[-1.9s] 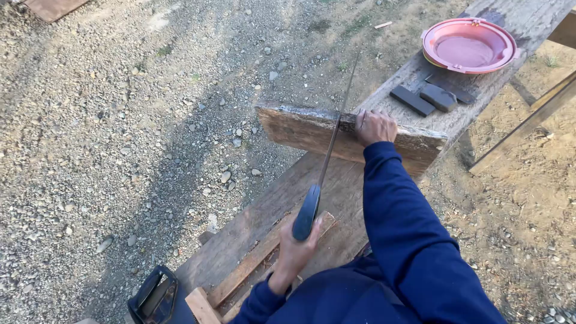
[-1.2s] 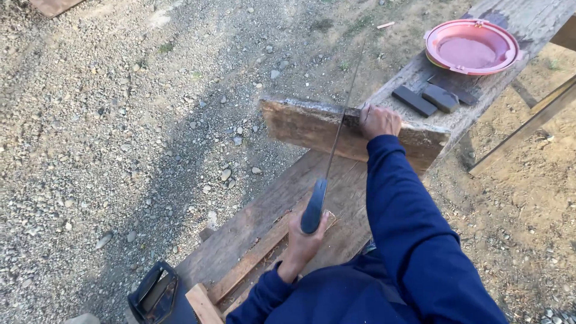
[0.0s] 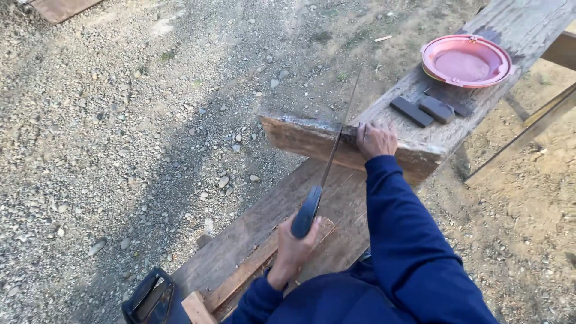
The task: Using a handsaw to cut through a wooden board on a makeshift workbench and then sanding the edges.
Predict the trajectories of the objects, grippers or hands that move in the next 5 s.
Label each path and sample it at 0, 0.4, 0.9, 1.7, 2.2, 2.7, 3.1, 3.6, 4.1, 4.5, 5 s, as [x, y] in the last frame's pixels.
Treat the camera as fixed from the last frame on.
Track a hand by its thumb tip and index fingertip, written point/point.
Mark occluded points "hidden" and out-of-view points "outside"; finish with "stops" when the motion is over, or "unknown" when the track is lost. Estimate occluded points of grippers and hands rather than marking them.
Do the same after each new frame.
handsaw with blue handle: [330, 160] [334, 154] [336, 152] [338, 144] [330, 177] [338, 147] [339, 137] [330, 155] [320, 156] [313, 145] [311, 141]
rough wooden board: [349, 147] [354, 140] [352, 150] [354, 147] [356, 146] [354, 147] [352, 147] [353, 155] [344, 150] [336, 144] [330, 141]
left hand: [319, 219]/[315, 223] [329, 211]/[323, 214] [327, 209]/[322, 213] [330, 198]/[326, 202] [314, 255]/[309, 253] [331, 201]/[328, 204] [326, 205]/[324, 204] [317, 228]/[314, 231] [315, 230]/[314, 227] [305, 218]/[303, 217] [305, 206]/[304, 207]
right hand: [362, 124]/[367, 130] [365, 114]/[369, 124] [364, 126]/[368, 131] [366, 123]/[369, 131] [367, 118]/[371, 128] [365, 125]/[367, 132] [360, 124]/[364, 133] [359, 134]/[364, 142] [351, 135]/[356, 140] [362, 143]/[374, 135] [370, 155]/[379, 135]

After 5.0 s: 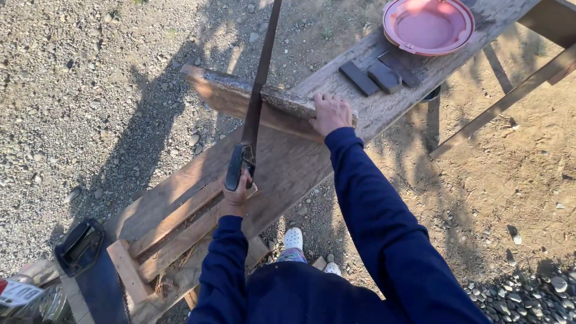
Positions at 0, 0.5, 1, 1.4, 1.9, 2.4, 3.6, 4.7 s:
handsaw with blue handle: [255, 104] [258, 108] [267, 115] [271, 117] [274, 125] [271, 117] [263, 130] [268, 131]
rough wooden board: [268, 105] [270, 110] [273, 115] [272, 118] [273, 118] [269, 121] [261, 127] [264, 127]
left hand: [245, 169]/[244, 170] [248, 172]/[247, 172] [259, 182]/[257, 182] [259, 188]/[258, 184] [262, 184]/[261, 185] [258, 185]/[257, 184] [247, 195]/[248, 195] [252, 198]/[253, 195]
right hand: [310, 121]/[319, 101] [317, 124]/[321, 102] [312, 128]/[324, 108] [311, 132]/[327, 113] [317, 132]/[330, 115] [316, 133]/[326, 116] [308, 144]/[316, 127] [309, 145]/[320, 123]

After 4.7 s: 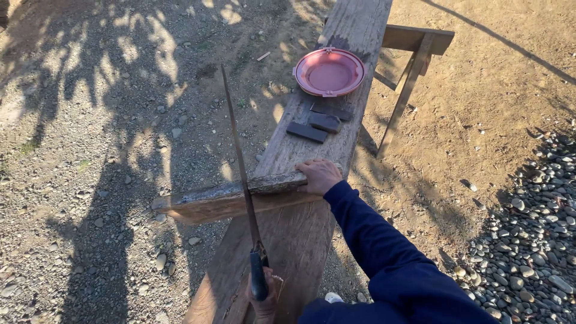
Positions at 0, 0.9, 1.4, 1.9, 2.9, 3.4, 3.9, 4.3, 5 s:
handsaw with blue handle: [248, 198] [241, 201] [239, 200] [240, 196] [247, 189] [242, 190] [234, 187] [236, 189] [244, 193]
rough wooden board: [248, 195] [245, 198] [248, 197] [249, 193] [252, 190] [248, 187] [249, 178] [250, 179] [257, 181]
left hand: [267, 272]/[266, 269] [265, 271]/[263, 268] [265, 268]/[264, 266] [267, 268]/[263, 266] [273, 264]/[270, 262] [268, 265]/[266, 265] [237, 252]/[240, 261] [246, 251]/[246, 254] [257, 257]/[257, 264]
right hand: [299, 191]/[297, 167] [291, 191]/[292, 171] [289, 191]/[291, 170] [291, 187]/[292, 166] [290, 184]/[298, 163] [291, 181]/[295, 161] [268, 183]/[280, 168] [266, 186]/[272, 161] [274, 188]/[274, 159]

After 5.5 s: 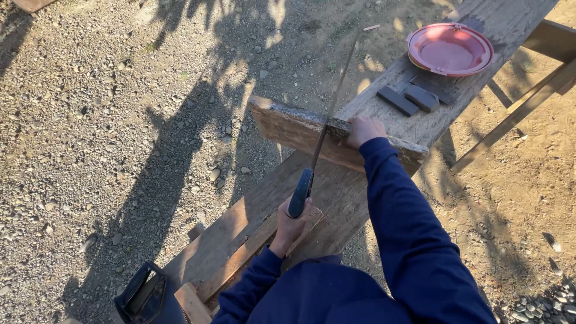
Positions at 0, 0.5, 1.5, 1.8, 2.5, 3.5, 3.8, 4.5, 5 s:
handsaw with blue handle: [321, 137] [318, 137] [318, 132] [323, 127] [310, 162] [315, 157] [311, 181] [319, 177] [310, 172]
rough wooden board: [337, 137] [332, 135] [329, 134] [332, 135] [338, 135] [343, 134] [346, 136] [357, 127] [348, 132]
left hand: [311, 199]/[307, 201] [307, 201]/[305, 205] [307, 192]/[306, 193] [309, 187]/[304, 188] [290, 235]/[284, 233] [308, 210]/[300, 211] [300, 251]/[294, 248] [307, 246]/[301, 245] [294, 245]/[285, 246]
right hand: [339, 146]/[349, 126] [336, 144]/[345, 125] [335, 142]/[347, 127] [338, 143]/[349, 125] [339, 140]/[349, 116] [342, 142]/[354, 120] [346, 142]/[360, 119] [364, 126]/[378, 108] [345, 138]/[364, 119]

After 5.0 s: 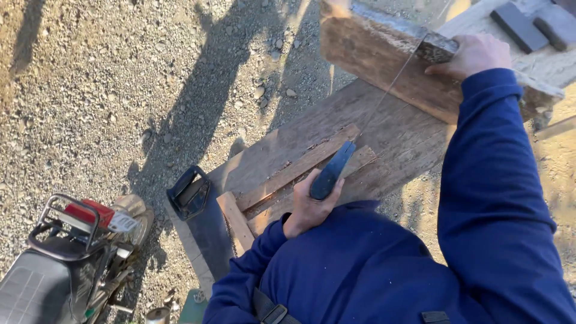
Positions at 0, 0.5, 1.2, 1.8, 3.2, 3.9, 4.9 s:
handsaw with blue handle: [378, 106] [383, 102] [406, 61] [389, 96] [413, 62] [376, 110] [393, 94]
rough wooden board: [432, 65] [429, 72] [421, 70] [432, 66] [423, 73] stops
left hand: [343, 184]/[333, 183] [346, 180]/[337, 178] [384, 115]/[375, 117] [349, 171]/[341, 169] [376, 127]/[371, 130] [334, 187]/[328, 189] [354, 171]/[347, 169]
right hand: [425, 72]/[458, 50] [423, 74]/[450, 42] [416, 78]/[440, 53] [424, 76]/[451, 52] [434, 55]/[437, 56] [412, 72]/[435, 46] [413, 76]/[436, 46]

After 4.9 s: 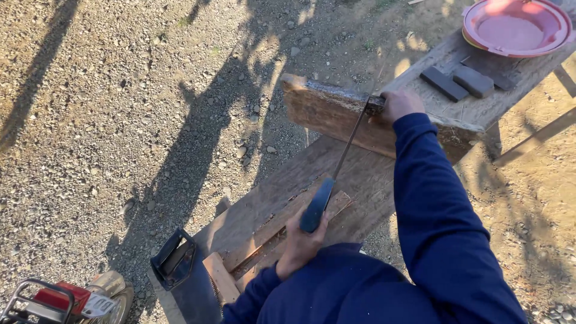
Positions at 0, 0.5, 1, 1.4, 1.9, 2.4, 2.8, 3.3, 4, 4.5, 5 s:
handsaw with blue handle: [349, 144] [347, 143] [362, 103] [347, 141] [346, 141] [341, 155] [360, 110] [345, 149] [352, 120] [357, 120] [350, 141]
left hand: [327, 215]/[320, 214] [326, 211]/[321, 206] [349, 149]/[344, 154] [328, 209]/[323, 209] [324, 205]/[319, 199] [318, 226]/[314, 223] [343, 168]/[339, 172] [325, 221]/[322, 218] [336, 186]/[332, 187] [333, 184]/[330, 181] [331, 207]/[327, 200]

